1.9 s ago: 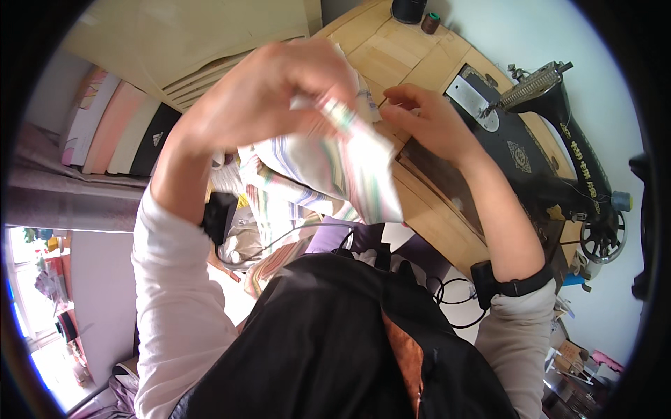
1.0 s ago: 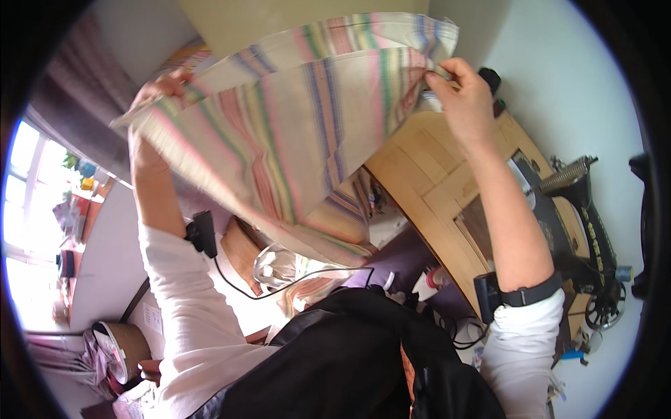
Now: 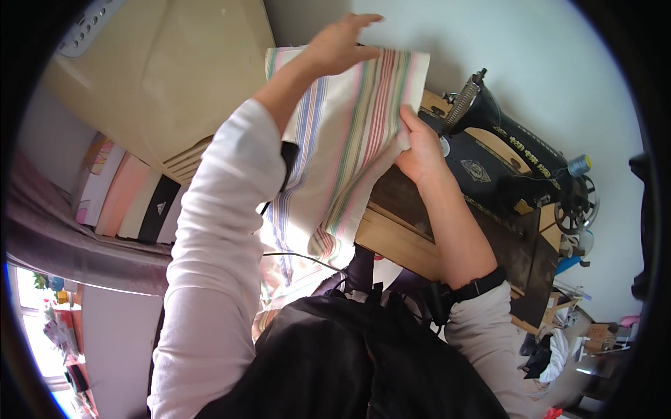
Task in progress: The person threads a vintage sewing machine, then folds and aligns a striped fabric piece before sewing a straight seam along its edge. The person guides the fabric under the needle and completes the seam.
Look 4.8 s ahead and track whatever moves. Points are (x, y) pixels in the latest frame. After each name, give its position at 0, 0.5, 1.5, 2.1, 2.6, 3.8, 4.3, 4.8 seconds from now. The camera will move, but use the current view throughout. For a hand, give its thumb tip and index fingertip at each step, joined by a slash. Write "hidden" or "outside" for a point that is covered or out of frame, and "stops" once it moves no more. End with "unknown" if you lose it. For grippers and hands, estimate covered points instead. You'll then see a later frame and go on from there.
striped cream fabric: (330, 157) (313, 181) (318, 180) (332, 182) (337, 189) (327, 181) (326, 192) (330, 195)
left hand: (373, 49)/(372, 23) (244, 154)/(252, 162) (210, 152)/(216, 152) (308, 169)/(302, 153) (185, 167)/(190, 167) (379, 273)/(366, 253) (354, 265)/(342, 250) (246, 237)/(261, 233)
right hand: (409, 102)/(389, 103) (410, 123)/(400, 122) (453, 130)/(444, 126) (446, 128)/(439, 127) (447, 130)/(441, 130) (448, 124)/(443, 126) (451, 110)/(442, 113) (459, 84)/(451, 89)

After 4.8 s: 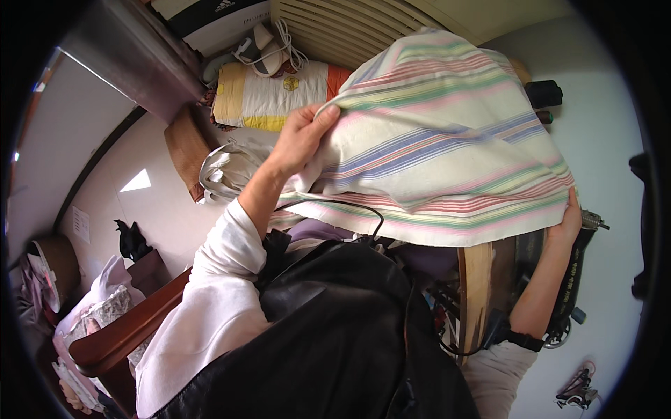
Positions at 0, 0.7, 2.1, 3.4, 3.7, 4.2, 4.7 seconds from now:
striped cream fabric: (435, 147) (437, 140) (436, 141) (427, 132) (435, 119) (468, 130) (464, 122)
left hand: (335, 108)/(349, 117) (354, 90)/(374, 109) (352, 93)/(354, 103) (391, 220)/(394, 212) (373, 183)/(382, 171) (382, 167)/(367, 189) (414, 179)/(404, 189)
right hand: (570, 186)/(561, 179) (577, 174)/(568, 170) (471, 91)/(467, 98) (432, 188)/(441, 152) (428, 224)/(432, 159) (468, 160)/(460, 163) (457, 208)/(469, 194)

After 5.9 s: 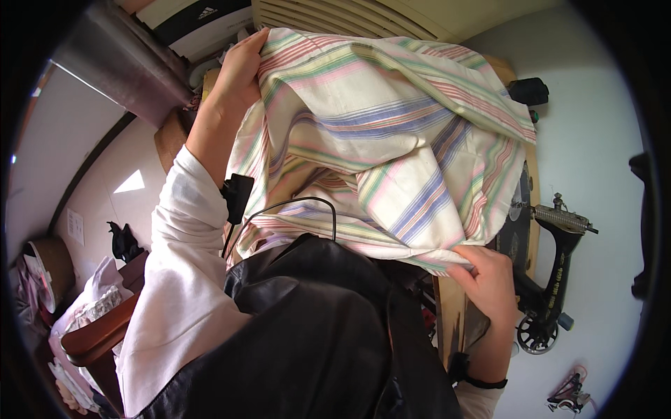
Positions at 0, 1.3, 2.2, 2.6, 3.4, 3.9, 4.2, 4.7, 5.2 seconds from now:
striped cream fabric: (377, 147) (358, 150) (374, 153) (375, 155) (387, 165) (399, 161) (401, 147) (422, 154) (419, 159)
left hand: (264, 29)/(284, 33) (285, 75)/(300, 77) (317, 144)/(328, 131) (324, 137)/(334, 132) (328, 131)/(334, 122) (307, 107)/(314, 116) (280, 85)/(299, 96) (374, 252)/(406, 246) (391, 273)/(407, 267)
right hand: (449, 270)/(458, 253) (407, 88)/(413, 55) (414, 86)/(420, 53) (403, 126)/(423, 55) (433, 114)/(456, 75) (419, 241)/(468, 183) (420, 237)/(465, 183) (471, 231)/(479, 190) (494, 204)/(479, 187)

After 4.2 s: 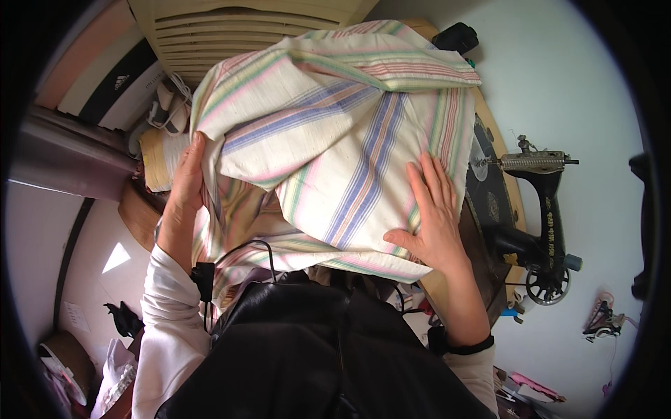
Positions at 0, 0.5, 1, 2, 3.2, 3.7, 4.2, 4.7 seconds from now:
striped cream fabric: (330, 152) (347, 154) (349, 159) (359, 153) (365, 162) (394, 150) (394, 146) (395, 145)
left hand: (196, 133)/(220, 136) (331, 273)/(360, 258) (361, 284)/(377, 272) (247, 110)/(243, 103) (218, 72)/(225, 69) (339, 28)/(333, 1) (447, 143)/(452, 118) (312, 68)/(310, 51)
right hand: (381, 237)/(412, 163) (430, 215)/(430, 165) (447, 178)/(428, 163) (463, 225)/(459, 228) (435, 244)/(439, 243) (441, 243)/(448, 241) (395, 249)/(414, 215) (405, 261)/(415, 219)

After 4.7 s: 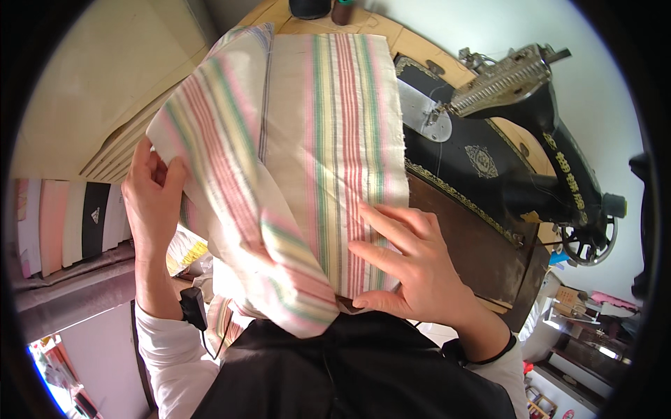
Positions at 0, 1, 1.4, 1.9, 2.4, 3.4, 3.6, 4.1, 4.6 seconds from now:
striped cream fabric: (288, 178) (264, 174) (265, 180) (274, 182) (304, 205) (329, 178) (329, 175) (319, 182) (325, 186)
left hand: (178, 156)/(170, 139) (184, 167)/(169, 151) (230, 144)/(211, 89) (344, 219)/(361, 171) (365, 256)/(399, 228) (404, 145)/(401, 135) (392, 139)/(386, 130) (403, 133)/(391, 120) (413, 144)/(404, 139)
right hand: (352, 306)/(358, 246) (376, 272)/(371, 244) (371, 269)/(370, 243) (376, 286)/(384, 283) (349, 364)/(350, 353) (385, 258)/(395, 237) (396, 260)/(407, 234) (390, 265)/(398, 259) (380, 286)/(390, 280)

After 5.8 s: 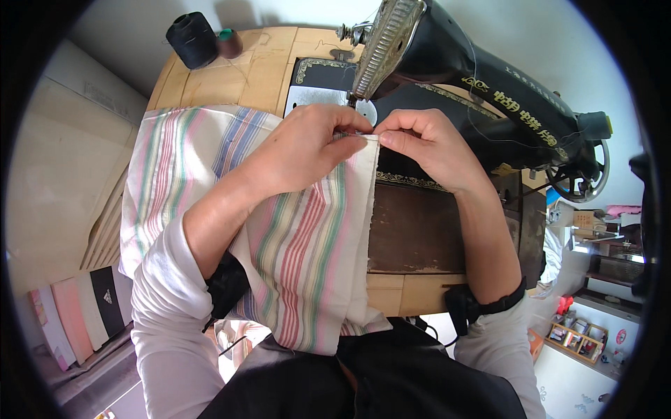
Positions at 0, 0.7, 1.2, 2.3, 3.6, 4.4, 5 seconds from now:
left hand: (358, 141)/(359, 136) (360, 136)/(357, 135) (360, 123)/(356, 132) (367, 140)/(359, 138) (360, 127)/(357, 128) (366, 129)/(361, 133) (366, 128)/(361, 132)
right hand: (378, 137)/(375, 139) (364, 149)/(375, 146) (364, 156)/(378, 150) (373, 123)/(372, 135) (378, 116)/(374, 126) (379, 121)/(371, 126) (371, 129)/(372, 130)

